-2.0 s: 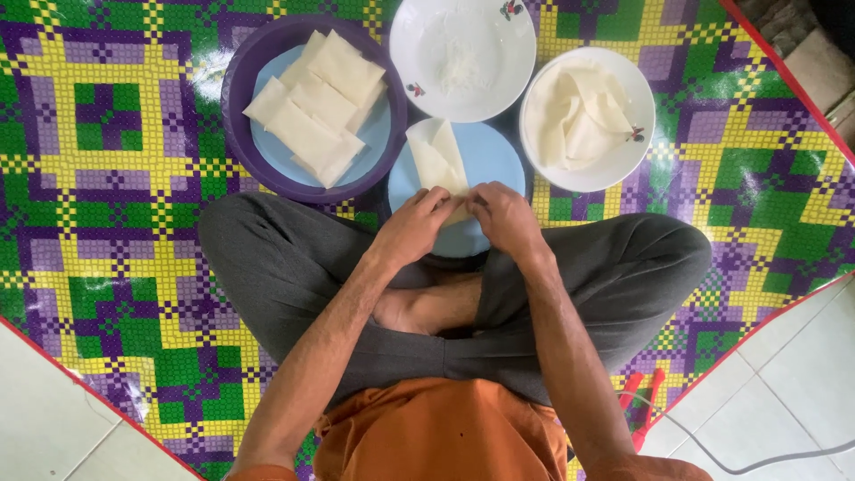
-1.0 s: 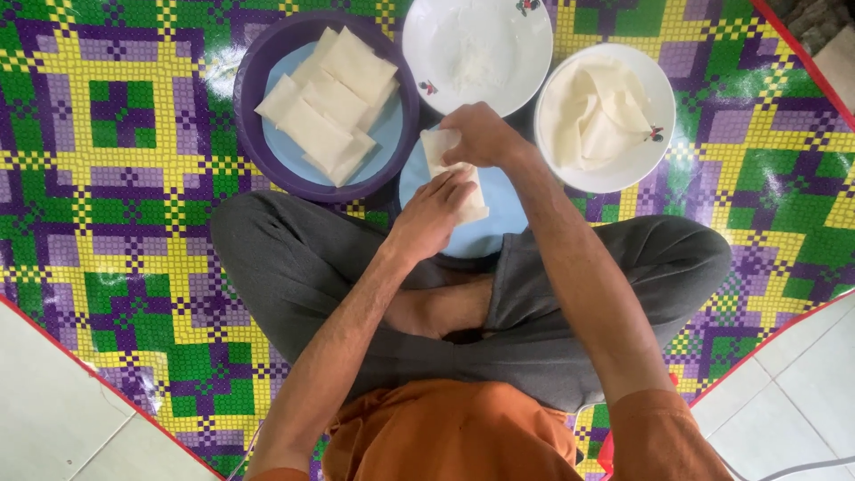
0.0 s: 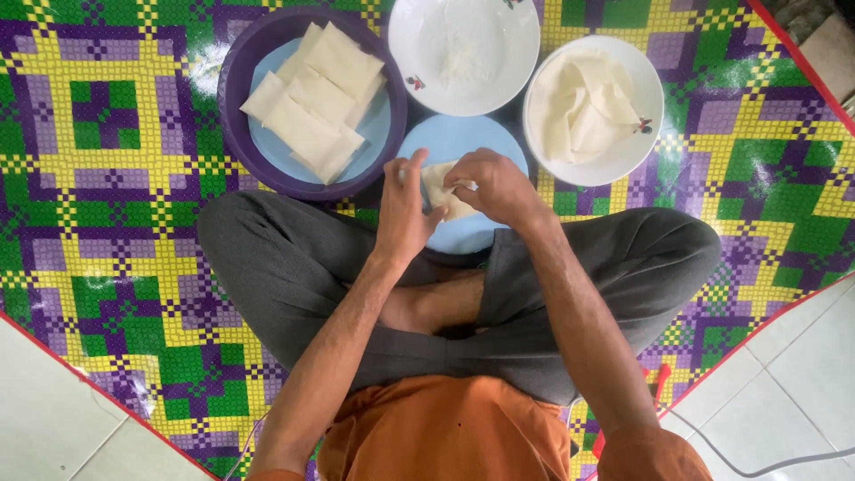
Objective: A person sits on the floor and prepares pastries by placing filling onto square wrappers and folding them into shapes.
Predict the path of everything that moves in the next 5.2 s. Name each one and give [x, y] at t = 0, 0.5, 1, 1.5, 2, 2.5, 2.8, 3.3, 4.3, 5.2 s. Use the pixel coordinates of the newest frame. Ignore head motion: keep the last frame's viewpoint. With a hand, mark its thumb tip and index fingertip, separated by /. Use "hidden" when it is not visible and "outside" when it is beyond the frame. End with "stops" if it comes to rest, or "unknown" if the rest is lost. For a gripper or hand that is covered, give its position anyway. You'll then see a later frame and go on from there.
left hand: [442, 209]/[424, 151] [440, 209]/[437, 198] [442, 208]/[437, 206] [440, 210]/[436, 206] [444, 207]/[438, 207] [442, 206]/[443, 205] [442, 208]/[444, 208] [454, 210]/[448, 207] [460, 212]/[460, 195] [455, 206]/[454, 203]
right hand: [461, 192]/[450, 185] [469, 192]/[487, 185] [476, 198]/[481, 201] [479, 195]/[487, 214] [477, 219]/[471, 192] [479, 208]/[469, 186] [474, 205]/[473, 195] [467, 207]/[476, 191] [483, 194]/[477, 185] [486, 209]/[479, 201]

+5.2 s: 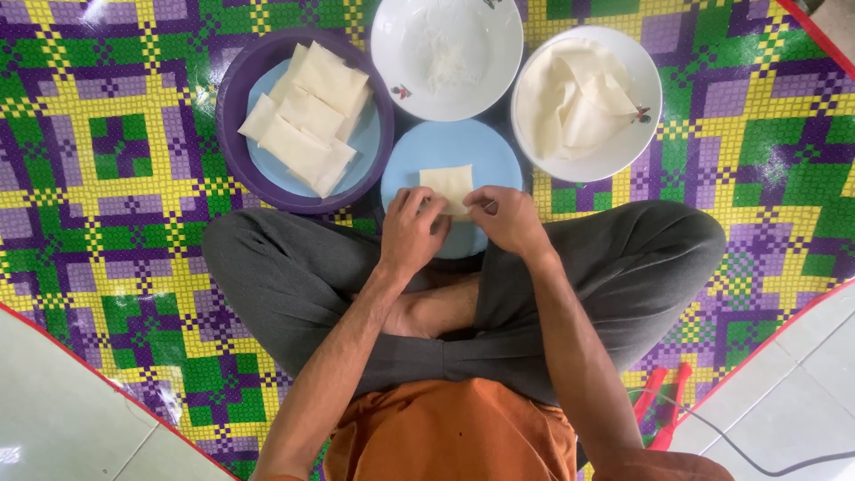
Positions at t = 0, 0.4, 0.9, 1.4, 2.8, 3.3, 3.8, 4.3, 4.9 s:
folded square pastry: [448, 191] [448, 193] [447, 193] [447, 194] [443, 194] [459, 190] [463, 183] [435, 194] [315, 107]
left hand: [445, 211]/[443, 208] [442, 210]/[443, 213] [439, 210]/[441, 216] [435, 214]/[438, 214] [452, 217]/[449, 206] [451, 186]/[451, 187] [436, 178]/[439, 172] [422, 194]/[415, 188] [296, 117]/[287, 122]
right hand: [476, 212]/[470, 204] [474, 219]/[469, 203] [470, 214]/[471, 206] [475, 212]/[472, 209] [464, 223]/[468, 216] [460, 214]/[468, 184] [468, 187]/[470, 175] [440, 197]/[443, 186] [326, 99]/[324, 73]

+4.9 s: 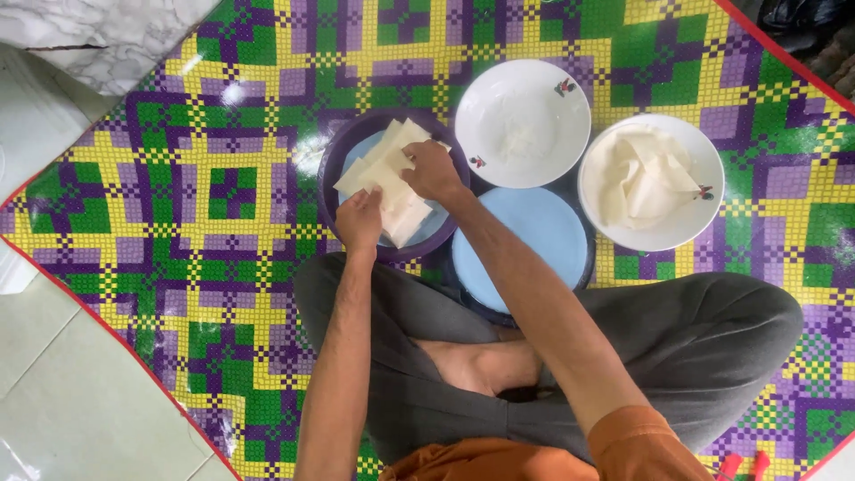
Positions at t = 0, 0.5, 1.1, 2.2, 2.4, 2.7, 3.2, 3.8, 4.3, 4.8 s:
round pastry wrapper: hidden hidden hidden hidden hidden hidden hidden [640, 172] [645, 156] [606, 159]
round pastry wrapper: [641, 178] [641, 178] [641, 178] [641, 178] [641, 178] [641, 178] [672, 171] [671, 178] [674, 171] [639, 170]
left hand: [376, 187]/[367, 190] [383, 185]/[360, 183] [380, 189]/[359, 183] [391, 166]/[380, 143] [392, 167]/[383, 144] [387, 173]/[378, 148] [520, 234]/[504, 242] [612, 217]/[596, 206] [611, 192]/[604, 188] [586, 201]/[571, 211]
right hand: [403, 173]/[404, 152] [412, 167]/[414, 152] [421, 175]/[420, 162] [409, 180]/[422, 174] [408, 182]/[418, 174] [453, 189]/[450, 177] [583, 206]/[598, 189] [650, 168]/[645, 166] [656, 167]/[648, 161] [645, 179]/[664, 144]

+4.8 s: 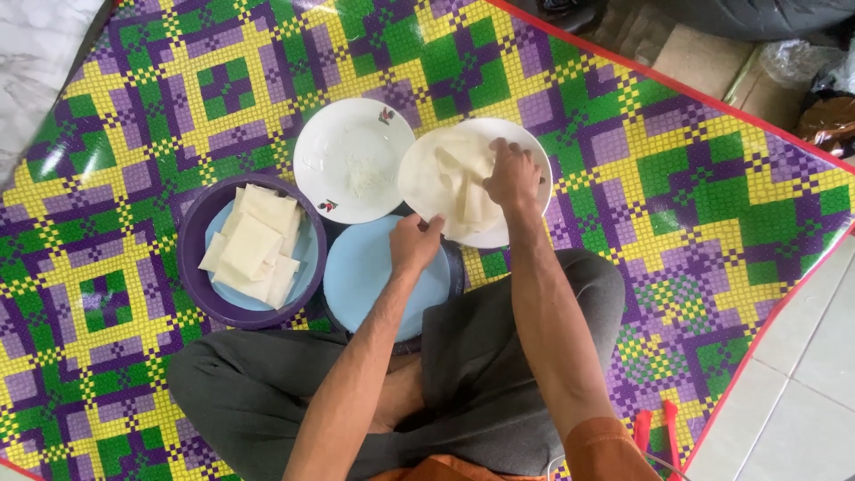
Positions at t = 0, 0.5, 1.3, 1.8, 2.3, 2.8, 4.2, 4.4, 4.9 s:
round pastry wrapper: [445, 176] [447, 174] [473, 175] [459, 188] [387, 205] [385, 292] [377, 298] stops
round pastry wrapper: [465, 180] [473, 179] [482, 179] [499, 181] [488, 184] [493, 184] [511, 176] [500, 186] [481, 201]
left hand: [437, 220]/[431, 232] [458, 204]/[412, 157] [441, 154]/[439, 163] [413, 188]/[403, 191] [367, 189]/[373, 196] [351, 272]/[355, 276] [445, 234]/[407, 186] [462, 190]/[453, 181] [445, 221]/[435, 182]
right hand: [488, 183]/[493, 148] [487, 153]/[480, 150] [513, 141]/[511, 129] [549, 135]/[538, 128] [531, 152]/[527, 157] [536, 146]/[533, 149] [528, 141]/[511, 150] [537, 135]/[517, 145] [524, 179]/[526, 167]

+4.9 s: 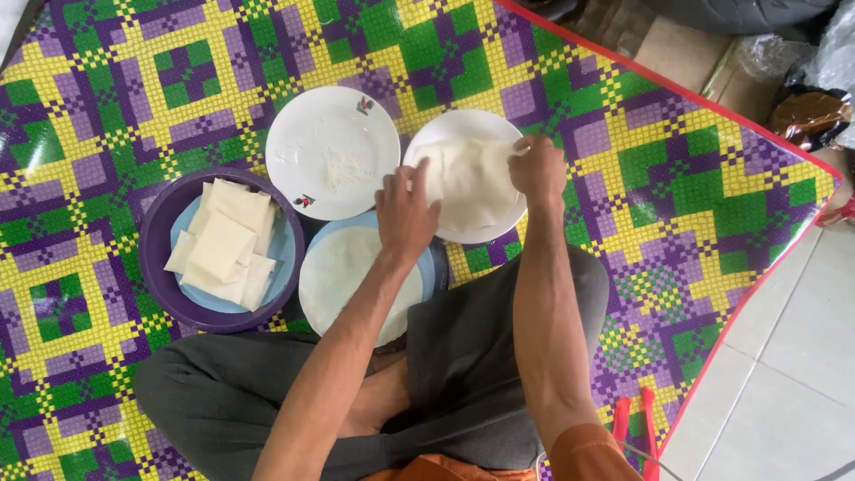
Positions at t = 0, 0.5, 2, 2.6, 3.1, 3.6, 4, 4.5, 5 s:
left hand: [435, 203]/[426, 162] [472, 240]/[456, 215] [451, 156]/[450, 155] [434, 144]/[431, 142] [434, 174]/[435, 140] [424, 174]/[419, 177] [454, 204]/[437, 168] [389, 310]/[365, 268] [376, 322]/[360, 272]
right hand: [514, 162]/[515, 149] [488, 148]/[491, 150] [500, 163]/[500, 141] [529, 144]/[528, 137] [527, 157]/[524, 142] [527, 155]/[521, 144] [509, 170]/[507, 160] [411, 231]/[410, 218] [395, 252]/[403, 240]

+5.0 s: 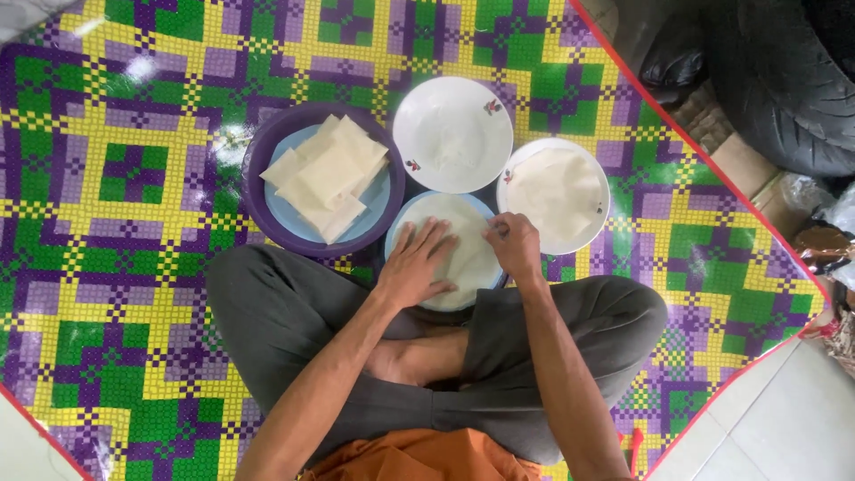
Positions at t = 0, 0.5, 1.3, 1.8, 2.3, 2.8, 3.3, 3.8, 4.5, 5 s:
round pastry wrapper: [448, 250] [475, 231] [454, 247] [452, 249] [446, 242] [467, 250] [480, 248] [459, 243] [463, 250] [460, 250]
left hand: [454, 287]/[454, 238] [437, 241]/[435, 232] [413, 269]/[405, 233] [435, 256]/[423, 218] [414, 266]/[407, 234] [445, 286]/[439, 267] [465, 281]/[474, 250] [458, 291]/[443, 244] [447, 275]/[445, 251] [419, 242]/[406, 218]
right hand: [483, 232]/[491, 224] [507, 219]/[507, 215] [432, 266]/[429, 232] [445, 254]/[442, 221] [485, 246]/[501, 221] [504, 228]/[507, 221] [509, 191]/[513, 167] [502, 248]/[521, 242] [508, 227]/[520, 204] [499, 244]/[510, 220]

